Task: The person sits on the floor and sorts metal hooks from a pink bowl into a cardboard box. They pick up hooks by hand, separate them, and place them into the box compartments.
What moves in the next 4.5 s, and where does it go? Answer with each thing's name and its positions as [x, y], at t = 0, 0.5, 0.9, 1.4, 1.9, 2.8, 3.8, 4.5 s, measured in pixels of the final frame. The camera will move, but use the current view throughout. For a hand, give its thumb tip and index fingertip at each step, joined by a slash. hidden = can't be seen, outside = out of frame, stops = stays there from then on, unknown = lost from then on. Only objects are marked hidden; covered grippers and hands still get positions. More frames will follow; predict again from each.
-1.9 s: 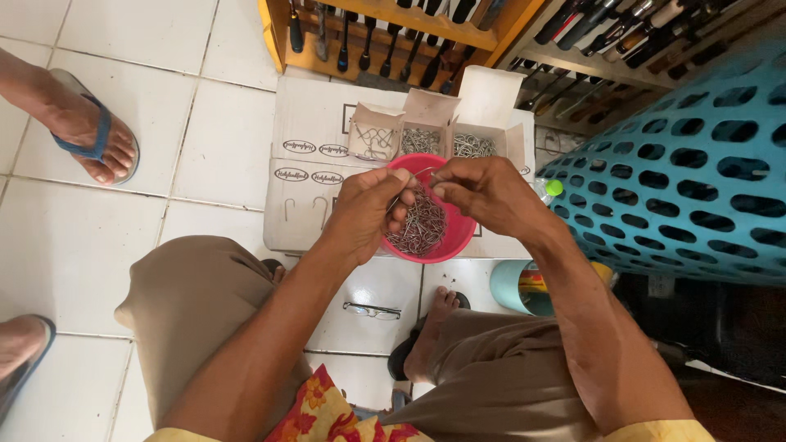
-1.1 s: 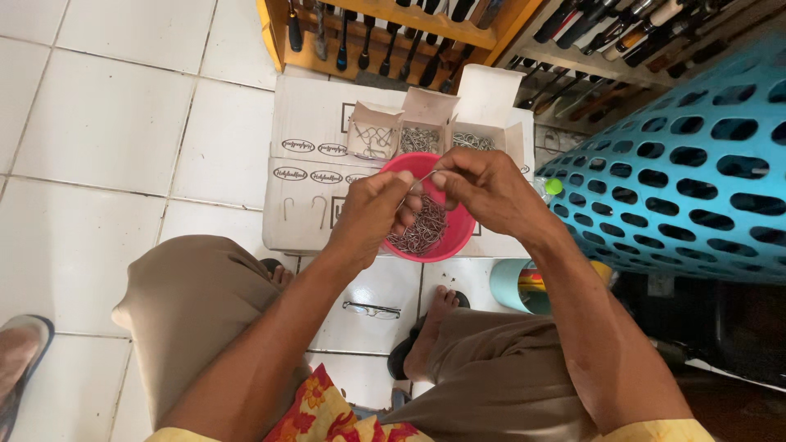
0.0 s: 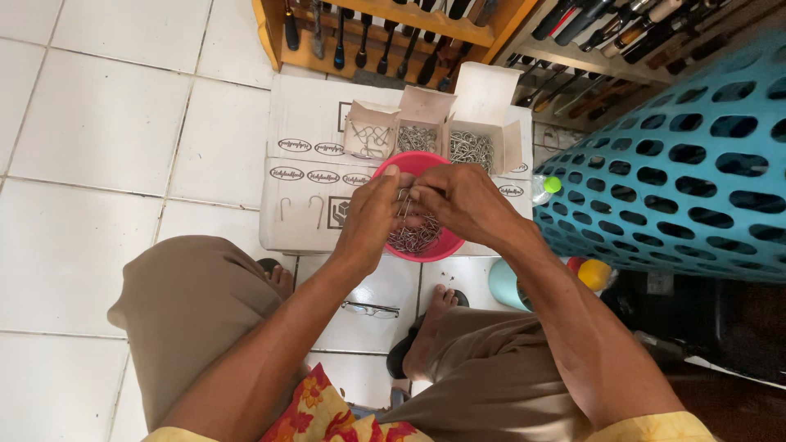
metal fishing hook: [402, 205] [399, 206] [386, 184] [377, 179] [359, 170] [385, 185] hidden [411, 190]
metal fishing hook: [409, 196] [408, 191] [433, 154] hidden hidden hidden hidden hidden
left hand: [392, 167]/[419, 182] [397, 178]/[417, 183] [380, 185]/[397, 171] [371, 166]/[383, 156] [350, 157]/[364, 150] [385, 163]/[398, 158] [423, 199]/[429, 192] [408, 176]/[416, 181]
right hand: [417, 192]/[417, 203] [416, 188]/[412, 196] [442, 155]/[435, 153] [437, 132]/[431, 131] [407, 163]/[406, 171] [430, 196]/[421, 192] [450, 174]/[443, 167] [440, 190]/[439, 176]

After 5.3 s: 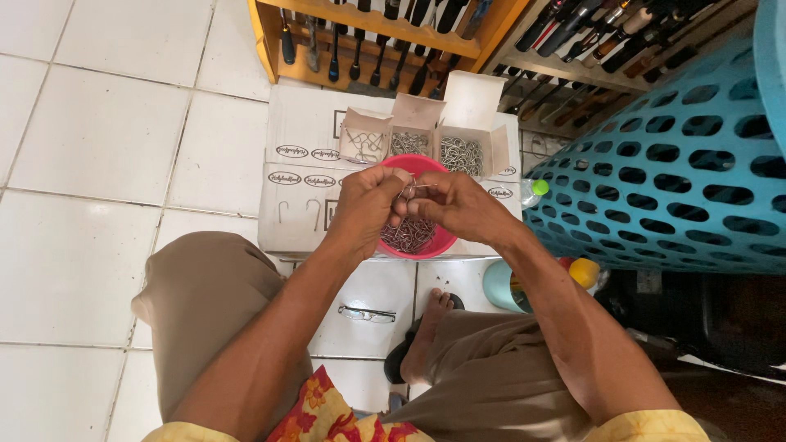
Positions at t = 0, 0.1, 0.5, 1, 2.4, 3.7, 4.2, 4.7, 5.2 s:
metal fishing hook: [419, 187] [419, 186] [413, 187] [413, 176] [409, 179] [395, 173] hidden hidden hidden
left hand: [405, 180]/[412, 182] [405, 180]/[412, 182] [406, 175]/[412, 176] [400, 171]/[406, 173] [390, 170]/[396, 176] [382, 175]/[396, 158] [371, 170]/[381, 154] [368, 163]/[371, 155] [352, 161]/[359, 146]
right hand: [404, 211]/[396, 204] [401, 207]/[393, 202] [398, 212]/[391, 201] [413, 195]/[409, 194] [428, 170]/[418, 166] [402, 193]/[398, 190] [420, 178]/[415, 182] [430, 143]/[426, 144] [420, 145]/[419, 150]

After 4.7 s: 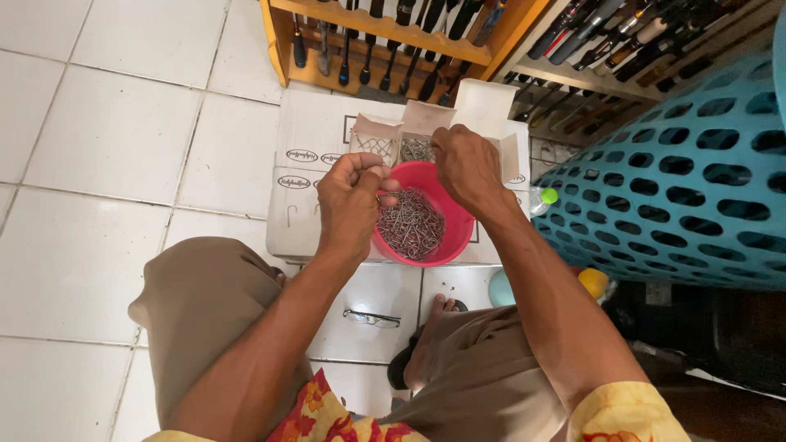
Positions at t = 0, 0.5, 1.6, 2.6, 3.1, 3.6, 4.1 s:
left hand: [380, 171]/[383, 163] [363, 169]/[371, 154] [384, 172]/[396, 167] [410, 198]/[417, 188] [412, 196]/[421, 194] [411, 191]/[420, 190] [400, 176]/[421, 190]
right hand: [440, 151]/[437, 152] [431, 153]/[429, 158] [413, 210]/[415, 210] [442, 193]/[429, 191] [434, 210]/[421, 175] [433, 210]/[421, 178] [434, 193]/[422, 189]

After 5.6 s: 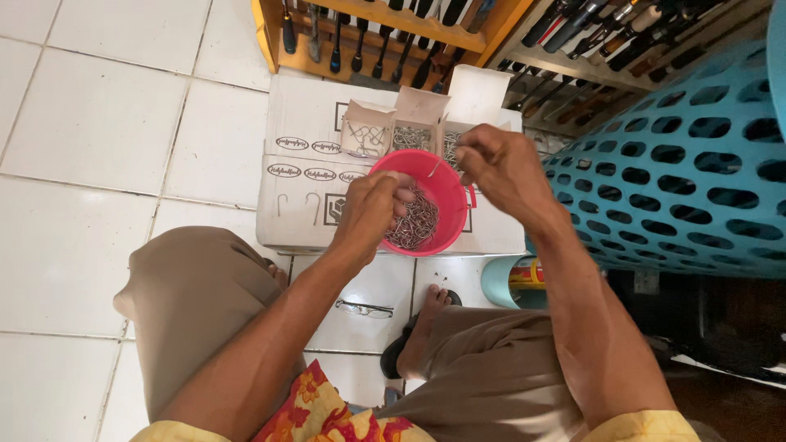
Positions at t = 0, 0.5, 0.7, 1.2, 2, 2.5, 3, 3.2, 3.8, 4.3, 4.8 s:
metal fishing hook: hidden hidden hidden hidden hidden hidden hidden hidden [390, 195] [385, 176] [373, 172]
metal fishing hook: [437, 166] [489, 164] hidden hidden hidden hidden hidden hidden hidden hidden hidden
metal fishing hook: hidden hidden hidden hidden hidden hidden [418, 181] [413, 180] [399, 184] [421, 148] hidden
left hand: [395, 176]/[412, 184] [391, 190]/[409, 181] [386, 186]/[406, 177] [388, 175]/[408, 174] [385, 180]/[409, 173] [381, 183]/[399, 166] [383, 179]/[399, 169] [392, 185]/[406, 178] [383, 162]/[405, 173] [371, 158]/[395, 166] [358, 155]/[383, 159]
right hand: [462, 157]/[453, 149] [492, 147]/[489, 145] [491, 146]/[491, 138] [418, 197]/[412, 197] [414, 209]/[415, 209] [421, 204]/[422, 205] [426, 189]/[418, 187] [422, 184]/[417, 182] [410, 193]/[405, 194] [423, 156]/[419, 161] [434, 125]/[425, 123]

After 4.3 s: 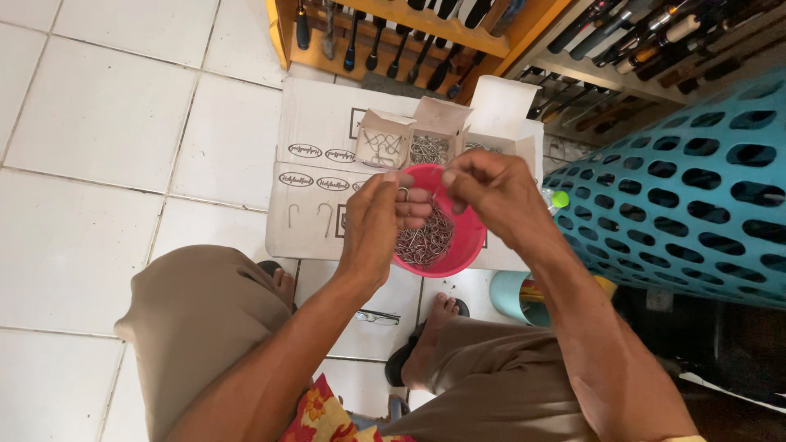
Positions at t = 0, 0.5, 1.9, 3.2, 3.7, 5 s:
metal fishing hook: hidden hidden hidden [436, 207] [443, 209] [448, 220]
left hand: [390, 176]/[413, 183] [377, 172]/[402, 176] [385, 176]/[410, 184] [393, 176]/[413, 184] [410, 194]/[421, 195] [434, 224]/[442, 221]
right hand: [446, 177]/[440, 181] [455, 138]/[445, 135] [408, 228]/[407, 215] [452, 212]/[448, 206] [464, 208]/[456, 209] [462, 218]/[452, 217]

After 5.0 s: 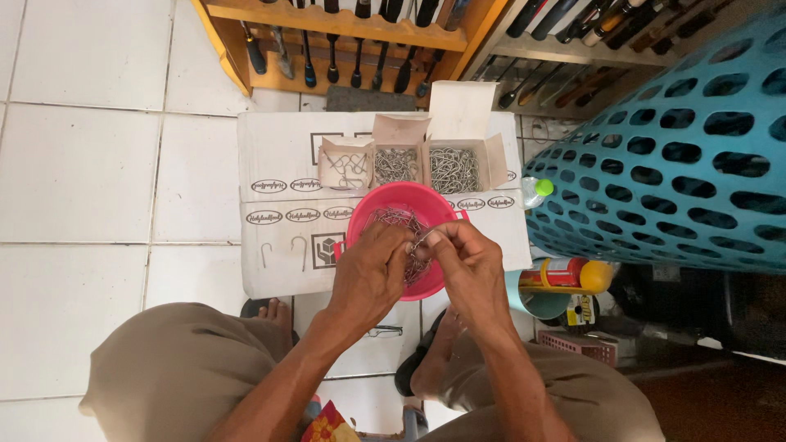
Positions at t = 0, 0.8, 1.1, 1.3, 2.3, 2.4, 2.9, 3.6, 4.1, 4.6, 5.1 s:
metal fishing hook: [419, 239] [414, 242] [421, 229] [417, 228] [413, 230] [416, 230] [420, 235] [420, 234] [407, 253] [405, 234] [400, 225]
left hand: [405, 245]/[413, 240] [405, 242]/[411, 239] [400, 234]/[406, 223] [402, 236]/[412, 224] [396, 232]/[403, 235] [400, 231]/[404, 236] [418, 249]/[416, 243] [410, 245]/[416, 250] [407, 246]/[411, 251] [361, 212]/[385, 207] [380, 237]/[388, 202]
right hand: [432, 236]/[423, 236] [424, 241]/[414, 234] [439, 236]/[430, 228] [435, 235]/[428, 228] [419, 244]/[417, 218] [420, 244]/[416, 218] [429, 236]/[429, 216] [434, 236]/[429, 226] [428, 236]/[409, 216] [418, 242]/[409, 235] [410, 243]/[407, 237]

